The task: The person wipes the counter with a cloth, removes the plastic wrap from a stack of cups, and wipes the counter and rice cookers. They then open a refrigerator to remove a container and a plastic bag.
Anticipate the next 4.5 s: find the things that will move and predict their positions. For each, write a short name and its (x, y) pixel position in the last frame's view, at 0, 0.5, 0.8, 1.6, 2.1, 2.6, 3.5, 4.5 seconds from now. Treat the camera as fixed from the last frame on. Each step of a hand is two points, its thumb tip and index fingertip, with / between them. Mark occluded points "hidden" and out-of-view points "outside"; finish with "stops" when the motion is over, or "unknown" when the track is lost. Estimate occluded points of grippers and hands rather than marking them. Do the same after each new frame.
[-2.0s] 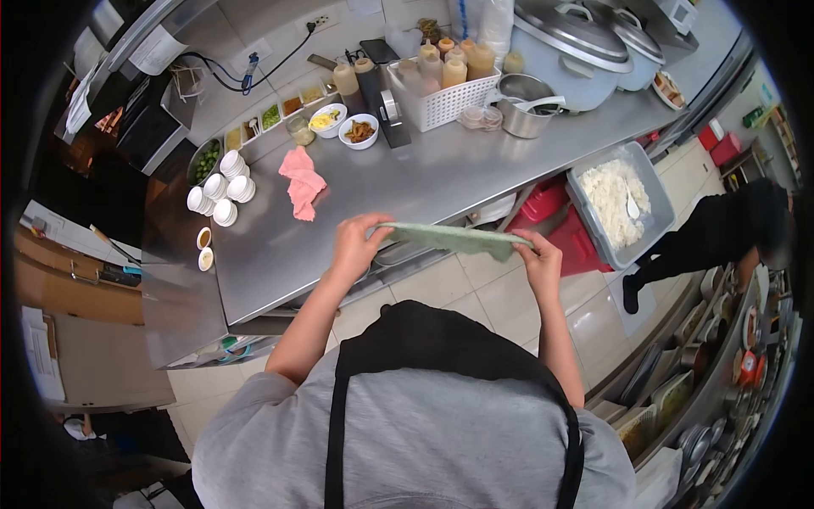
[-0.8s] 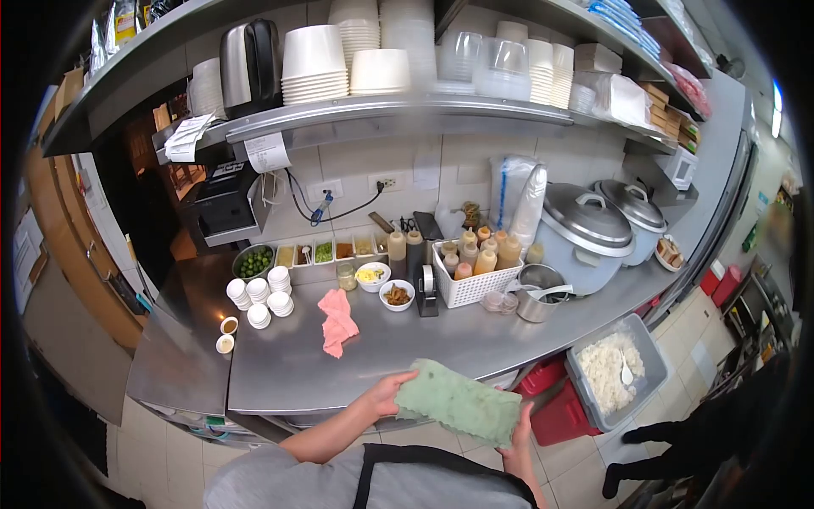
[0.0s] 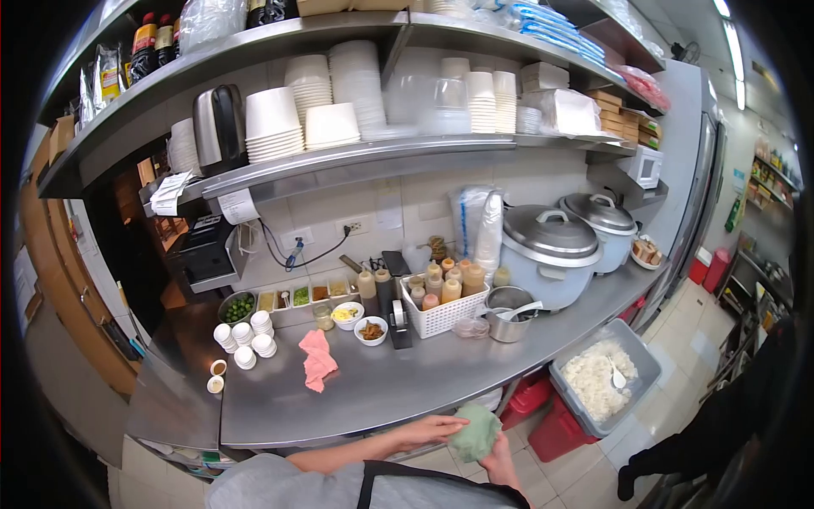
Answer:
green cloth: (474, 433) (552, 468) (565, 467) (634, 482) (676, 447) (682, 403) (713, 382) (717, 333)
left hand: (460, 423)/(468, 421) (522, 444)/(523, 447) (556, 432)/(554, 438) (649, 440)/(645, 445) (693, 425)/(692, 422) (696, 379)/(696, 379) (722, 355)/(719, 357) (726, 314)/(725, 317)
right hand: (495, 420)/(476, 416) (580, 445)/(566, 449) (601, 451)/(588, 445) (671, 456)/(664, 461) (700, 431)/(697, 427) (705, 386)/(700, 383) (735, 366)/(733, 364) (726, 338)/(725, 339)

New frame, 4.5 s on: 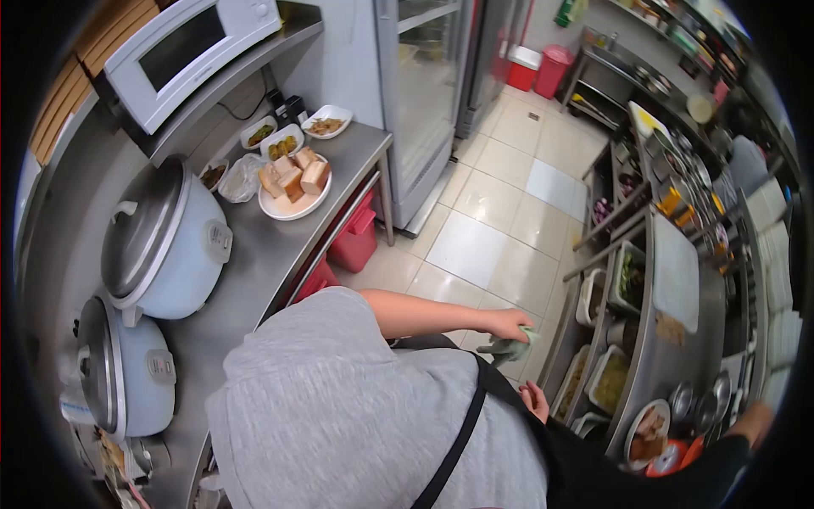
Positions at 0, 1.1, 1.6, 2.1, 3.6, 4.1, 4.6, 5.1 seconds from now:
green cloth: (511, 345) (401, 137) (338, 155) stops
round plate of pork belly: (294, 185) (294, 182) (290, 187) (273, 203) stops
white dish of fried shreds: (327, 123) (327, 123) (320, 117) (309, 109) (309, 109) (309, 109) (309, 109) (317, 107)
white dish of yellow rolls: (282, 145) (282, 145) (282, 145) (282, 145) (282, 145) (282, 145) (272, 148) (264, 150)
white dish of food with green garnish: (259, 134) (259, 134) (259, 134) (258, 135) (241, 138) stops
small black box with white label: (294, 109) (294, 109) (294, 109) (294, 109) (285, 105) (284, 94) stops
left hand: (526, 338)/(526, 338) (290, 214)/(292, 218) (286, 221)/(284, 224) (271, 242)/(274, 245) stops
right hand: (525, 389)/(528, 379) (404, 106)/(397, 110) (305, 104)/(301, 102) (268, 131)/(272, 131) (270, 105)/(263, 101) (279, 119)/(281, 121) (290, 139)/(287, 137) (322, 109)/(319, 100)

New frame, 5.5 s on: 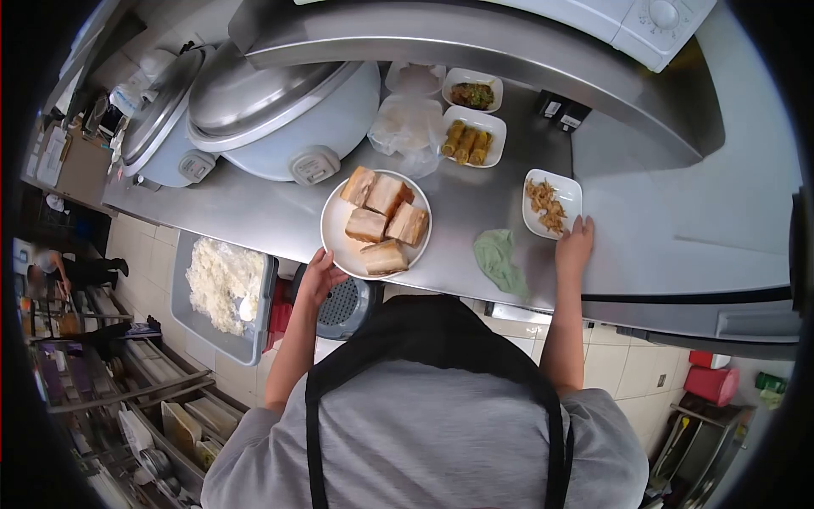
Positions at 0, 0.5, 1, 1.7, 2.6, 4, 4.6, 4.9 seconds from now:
green cloth: (499, 260) (499, 260) (499, 260) (534, 175) (482, 222) (299, 204) stops
round plate of pork belly: (375, 224) (376, 224) (376, 224) (374, 227) (392, 192) (380, 197) stops
white dish of fried shreds: (551, 204) (545, 165) (533, 134) stops
left hand: (330, 246)/(337, 241) (330, 246)/(338, 241) (335, 250)/(339, 238) (338, 260)/(339, 244) (364, 227)/(363, 215) (404, 267)/(399, 234) (280, 419)/(269, 406) (242, 420)/(232, 411)
right hand: (569, 228)/(581, 216) (552, 188)/(560, 183) (540, 166)/(543, 165) (515, 184)/(524, 165) (470, 238)/(469, 228) (755, 370)/(759, 381) outside (159, 212)/(156, 196)

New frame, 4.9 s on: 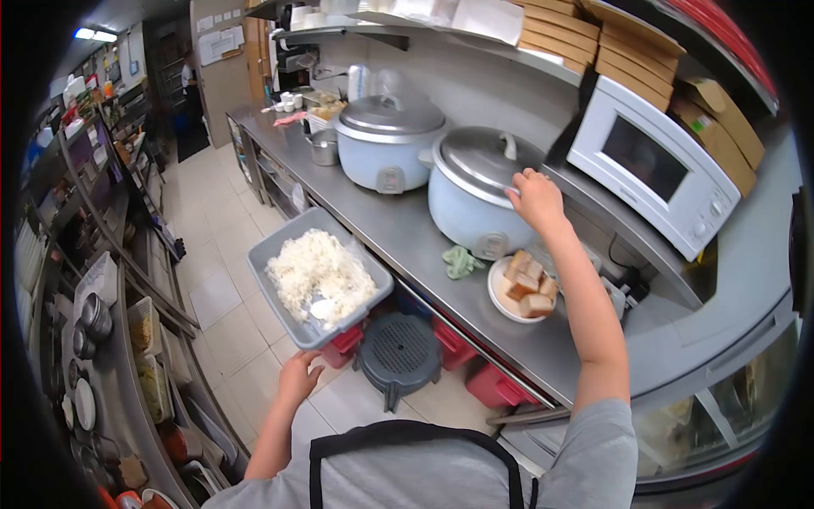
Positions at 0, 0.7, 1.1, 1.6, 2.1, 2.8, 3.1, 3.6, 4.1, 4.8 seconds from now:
steel rice cooker lid: (496, 162) (495, 161) (491, 145) (492, 160) (496, 167) stops
glass refrigerator door: (700, 407) (700, 407) (700, 407) (700, 407) (700, 407) (700, 407) (700, 407) (700, 407) (700, 407) (755, 413)
left hand: (323, 366)/(318, 353) (336, 305)/(329, 293) (339, 264)/(336, 254) (346, 246)/(345, 239) (393, 233)/(392, 214) (388, 226)/(388, 214) (389, 227)/(390, 215) (393, 230)/(395, 218) (443, 291)/(442, 296) (569, 389)/(573, 388)
right hand: (514, 189)/(522, 183) (505, 143)/(517, 139) (519, 126)/(520, 128) (513, 136)/(515, 137) (419, 97)/(427, 98) (395, 93)/(398, 93) (394, 99)/(399, 95) (431, 132)/(429, 119) (686, 353)/(701, 329) (721, 377)/(721, 374)

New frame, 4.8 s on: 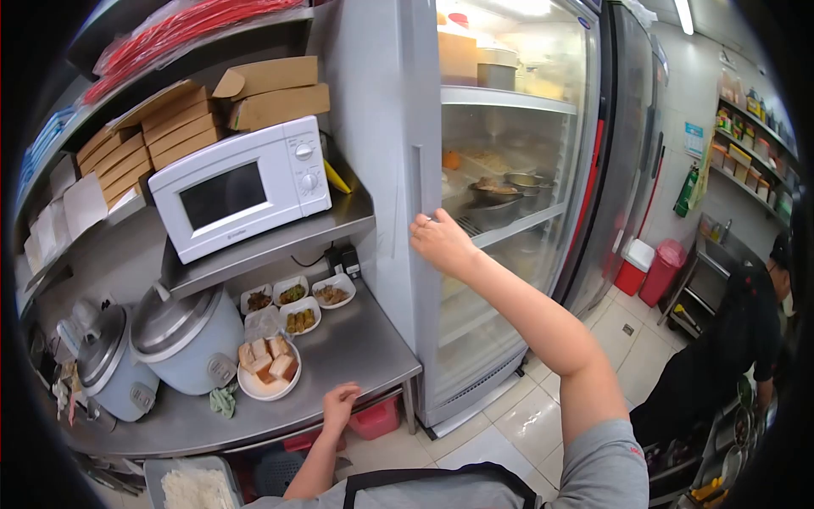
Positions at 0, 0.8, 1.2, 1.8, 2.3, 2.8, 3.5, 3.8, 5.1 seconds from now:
glass refrigerator door: (502, 204) (567, 176) (678, 211) (674, 222) (625, 143) stops
steel pot with white tub on top: (496, 69) (496, 69) (496, 69) (496, 69) (496, 69) (496, 69) (493, 70) (498, 67) (527, 76)
left hand: (357, 389)/(358, 385) (391, 354)/(393, 354) (419, 299)/(404, 290) (435, 220)/(397, 204) (427, 204)/(401, 181) (421, 205)/(396, 181) stops
right hand: (427, 241)/(425, 238) (526, 305)/(527, 300) (690, 334)/(716, 310) (732, 291)/(741, 292) (589, 136)/(592, 118) (540, 79)/(545, 54) (501, 71)/(508, 50) (506, 62)/(523, 46) (523, 59)/(539, 40)

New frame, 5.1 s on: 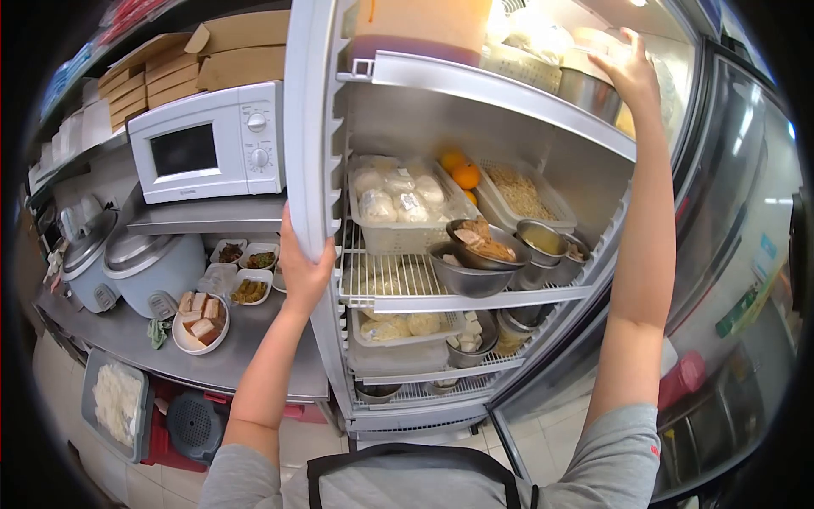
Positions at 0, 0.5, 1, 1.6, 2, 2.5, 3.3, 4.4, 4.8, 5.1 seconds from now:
steel pot with white tub on top: (593, 84) (598, 65) hidden hidden hidden hidden hidden hidden hidden hidden
plastic sauce jug with red cap: (420, 28) (427, 21) (525, 166) (593, 370) (480, 433) (426, 396) (418, 399) (488, 392) (491, 387) hidden
right hand: (586, 48)/(622, 30) outside unknown

